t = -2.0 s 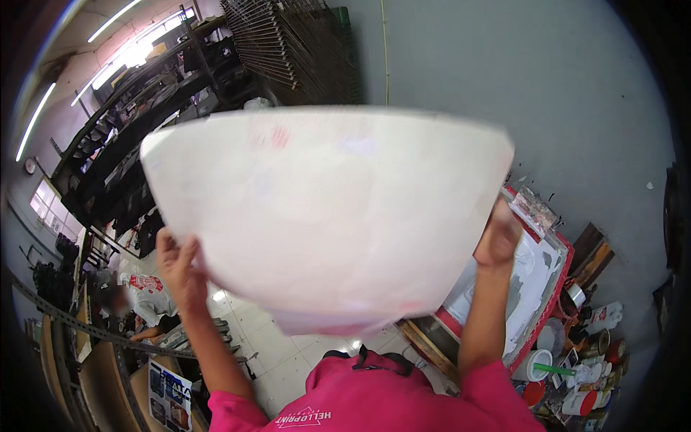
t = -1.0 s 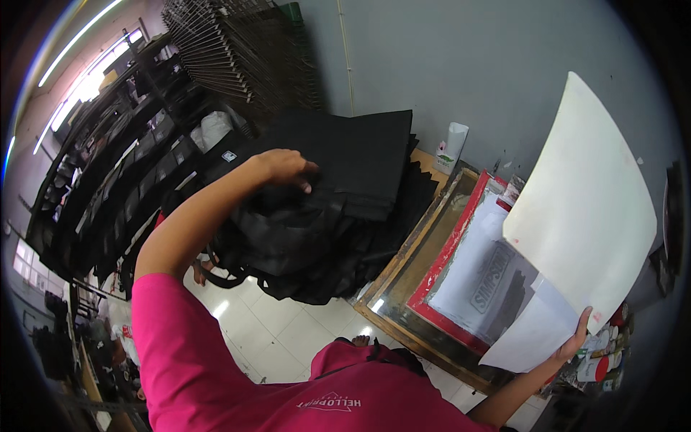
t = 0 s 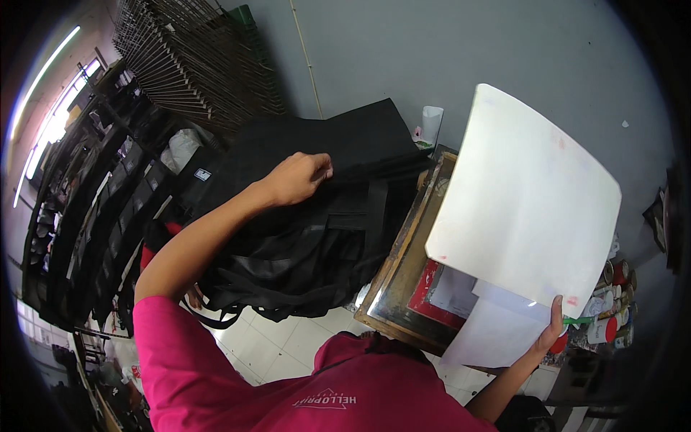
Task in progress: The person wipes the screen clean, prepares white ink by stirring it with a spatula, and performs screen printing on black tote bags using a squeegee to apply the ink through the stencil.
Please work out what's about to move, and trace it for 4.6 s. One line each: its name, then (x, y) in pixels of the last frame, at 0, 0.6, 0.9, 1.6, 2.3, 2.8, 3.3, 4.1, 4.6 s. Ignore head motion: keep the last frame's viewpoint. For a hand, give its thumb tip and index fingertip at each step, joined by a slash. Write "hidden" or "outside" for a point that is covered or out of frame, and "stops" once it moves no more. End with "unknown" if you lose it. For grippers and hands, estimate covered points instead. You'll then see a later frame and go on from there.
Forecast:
white insert board with paper sheet: (524, 211) (276, 187) (273, 185) (519, 227) (498, 309) (398, 351) (401, 291) (408, 264) (393, 230)
black tote bag: (351, 205) (423, 155) (408, 154) (341, 189) (326, 200) (327, 218) (324, 202) (341, 175) (300, 221)
left hand: (325, 175)/(326, 176) (325, 198)/(322, 190) (314, 138)/(306, 130) (296, 150)/(311, 136) (253, 137)/(263, 156) (239, 69)/(246, 79) (260, 141)/(272, 176) (293, 95)/(306, 141) (389, 339)/(405, 320)
right hand: (559, 296)/(554, 280) (370, 212)/(367, 196) (359, 208)/(358, 195) (569, 297)/(574, 286) (570, 340)/(569, 309) (522, 318)/(507, 292) (516, 284)/(503, 264) (525, 262)/(513, 247) (479, 247)/(468, 240)

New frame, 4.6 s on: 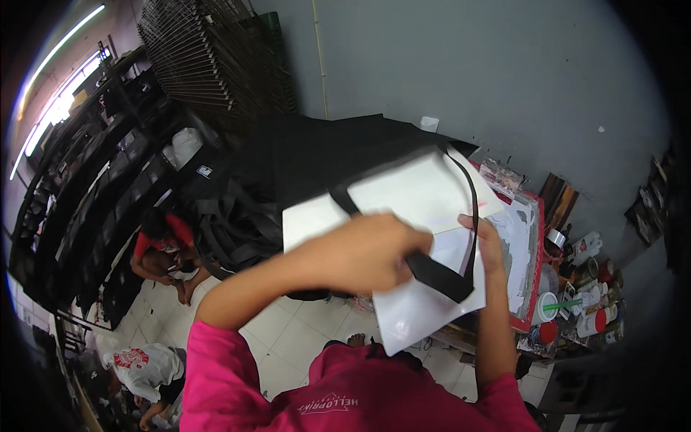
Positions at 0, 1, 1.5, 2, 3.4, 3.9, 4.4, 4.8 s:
white insert board with paper sheet: (399, 205) (393, 266) (333, 235) hidden (358, 260) (387, 249) (408, 241) (403, 228)
black tote bag: (345, 157) (417, 137) (387, 96) (183, 137) (444, 255) (534, 291) (468, 264) (456, 273)
red-framed printing screen: (516, 254) (516, 254) (516, 254) (495, 249) (553, 159) (561, 166) (559, 166) (555, 162)
left hand: (407, 268)/(420, 254) (244, 98)/(260, 97) (178, 75)/(168, 68) (50, 211)/(51, 139) (455, 202)/(452, 180) (518, 366)/(529, 330) (484, 202)/(493, 183) (491, 287)/(494, 256)
right hand: (473, 219)/(463, 216) (450, 209)/(453, 197) (485, 264)/(478, 243) (484, 324)/(499, 301) (594, 157)/(603, 129) (594, 154)/(600, 128) (589, 150)/(594, 125) (596, 156)/(602, 130)

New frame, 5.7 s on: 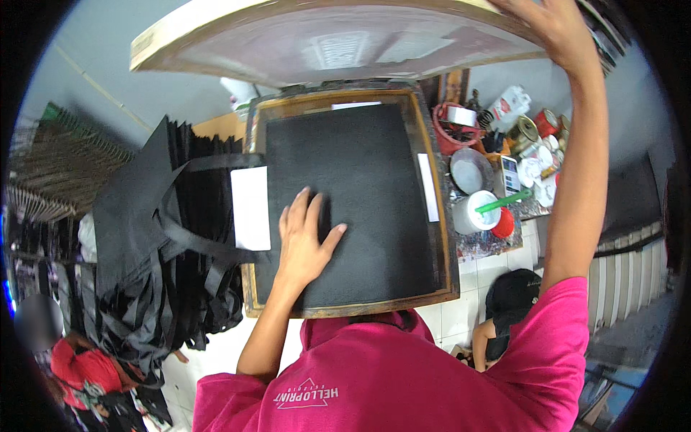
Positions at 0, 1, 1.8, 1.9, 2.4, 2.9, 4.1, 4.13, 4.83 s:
black tote bag: (351, 205) (376, 194) (377, 196) (376, 197) (383, 201) (377, 200) (365, 193) (366, 193) (384, 188)
red-framed printing screen: (340, 43) (386, 36) (410, 41) (410, 40) (397, 41) (408, 41) hidden hidden (425, 37)
left hand: (343, 229)/(319, 198) (430, 227)/(425, 158) (425, 224)/(425, 163) (426, 223)/(424, 166) (416, 183)/(400, 142) (417, 188)/(404, 150) (391, 138)/(366, 110) (391, 138)/(366, 110) (415, 183)/(409, 154)

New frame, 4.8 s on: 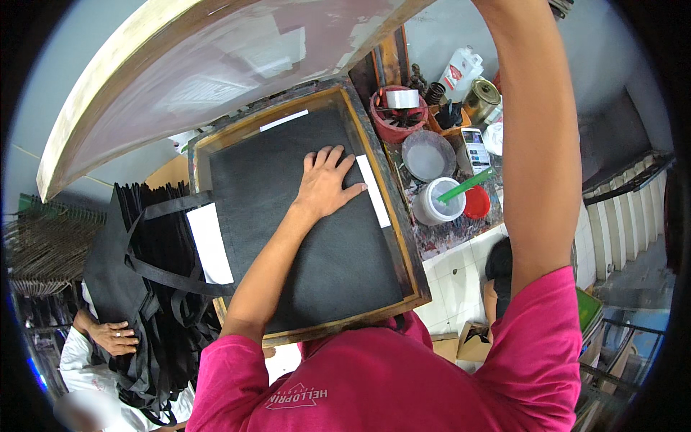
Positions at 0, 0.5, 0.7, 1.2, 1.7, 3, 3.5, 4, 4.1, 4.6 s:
black tote bag: (304, 218) (301, 220) (300, 221) (329, 314) stops
red-framed printing screen: (221, 73) (212, 74) (211, 77) (230, 72) (289, 162) (301, 201) (300, 202) (296, 210) stops
wooden squeegee: hidden hidden hidden hidden (167, 178) (263, 140) (267, 146) (273, 128) (281, 124) (282, 115)
left hand: (363, 187)/(352, 156) (375, 215)/(350, 157) (374, 225)/(348, 157) (373, 221)/(345, 158) (230, 279)/(251, 260) (270, 317)/(290, 334) (261, 319)/(281, 336) (260, 370)/(280, 386) (269, 413)/(280, 413) (316, 430)/outside
right hand: outside outside outside outside (389, 193)/(375, 153) (277, 137)/(269, 125) (286, 148)/(280, 133) (280, 130)/(278, 111) (288, 123)/(288, 102) (306, 112)/(297, 90)

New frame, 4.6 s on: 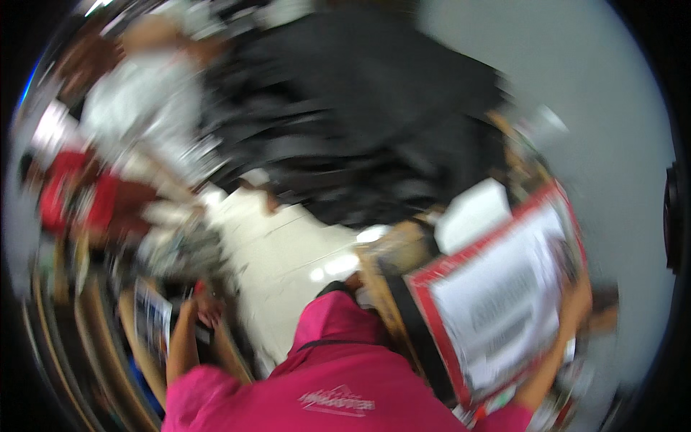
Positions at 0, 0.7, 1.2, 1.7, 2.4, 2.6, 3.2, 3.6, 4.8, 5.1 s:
wooden squeegee: (566, 259) (542, 257) (556, 253) (558, 241) (566, 256) (559, 253) (556, 258) (557, 254) (550, 255) (543, 257)
left hand: (223, 304)/(222, 314) (403, 291)/(384, 295) (420, 300)/(401, 301) (438, 299)/(421, 299) (439, 295)/(424, 297) (446, 294)/(433, 296) (456, 292)/(444, 293) (447, 297)/(437, 298) stops
right hand: (567, 281)/(581, 269) (544, 279)/(556, 275) (559, 276)/(571, 274) (560, 264)/(571, 259) (566, 278)/(576, 274) (562, 276)/(572, 272) (554, 281)/(564, 279) (553, 277)/(566, 274) (553, 275)/(565, 273) (547, 279)/(558, 276)

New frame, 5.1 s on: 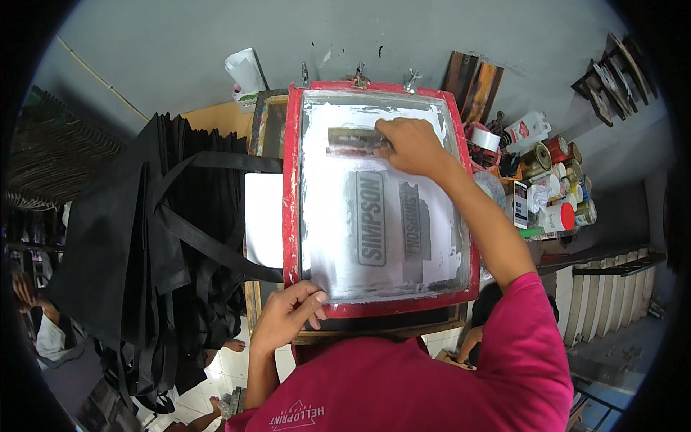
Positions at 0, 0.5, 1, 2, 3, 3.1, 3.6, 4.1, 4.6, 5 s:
wooden squeegee: (358, 141) (361, 135) (360, 139) (362, 186) (363, 292) (365, 291) (373, 284) (362, 259) (364, 125) (356, 141)
left hand: (323, 296)/(323, 302) (322, 211)/(315, 202) (342, 144)/(341, 129) (343, 195)/(341, 179) (335, 307)/(342, 291) (334, 307)/(341, 289) (340, 307)/(282, 266) (337, 309)/(284, 266) (327, 236)/(296, 190) (342, 148)/(334, 131)
right hand: (382, 150)/(388, 133) (386, 145)/(391, 129) (382, 149)/(389, 134) (382, 194)/(391, 183) (390, 297)/(390, 286) (390, 297)/(390, 287) (398, 293)/(406, 281) (389, 264)/(387, 258) (383, 139)/(395, 121) (381, 150)/(386, 136)

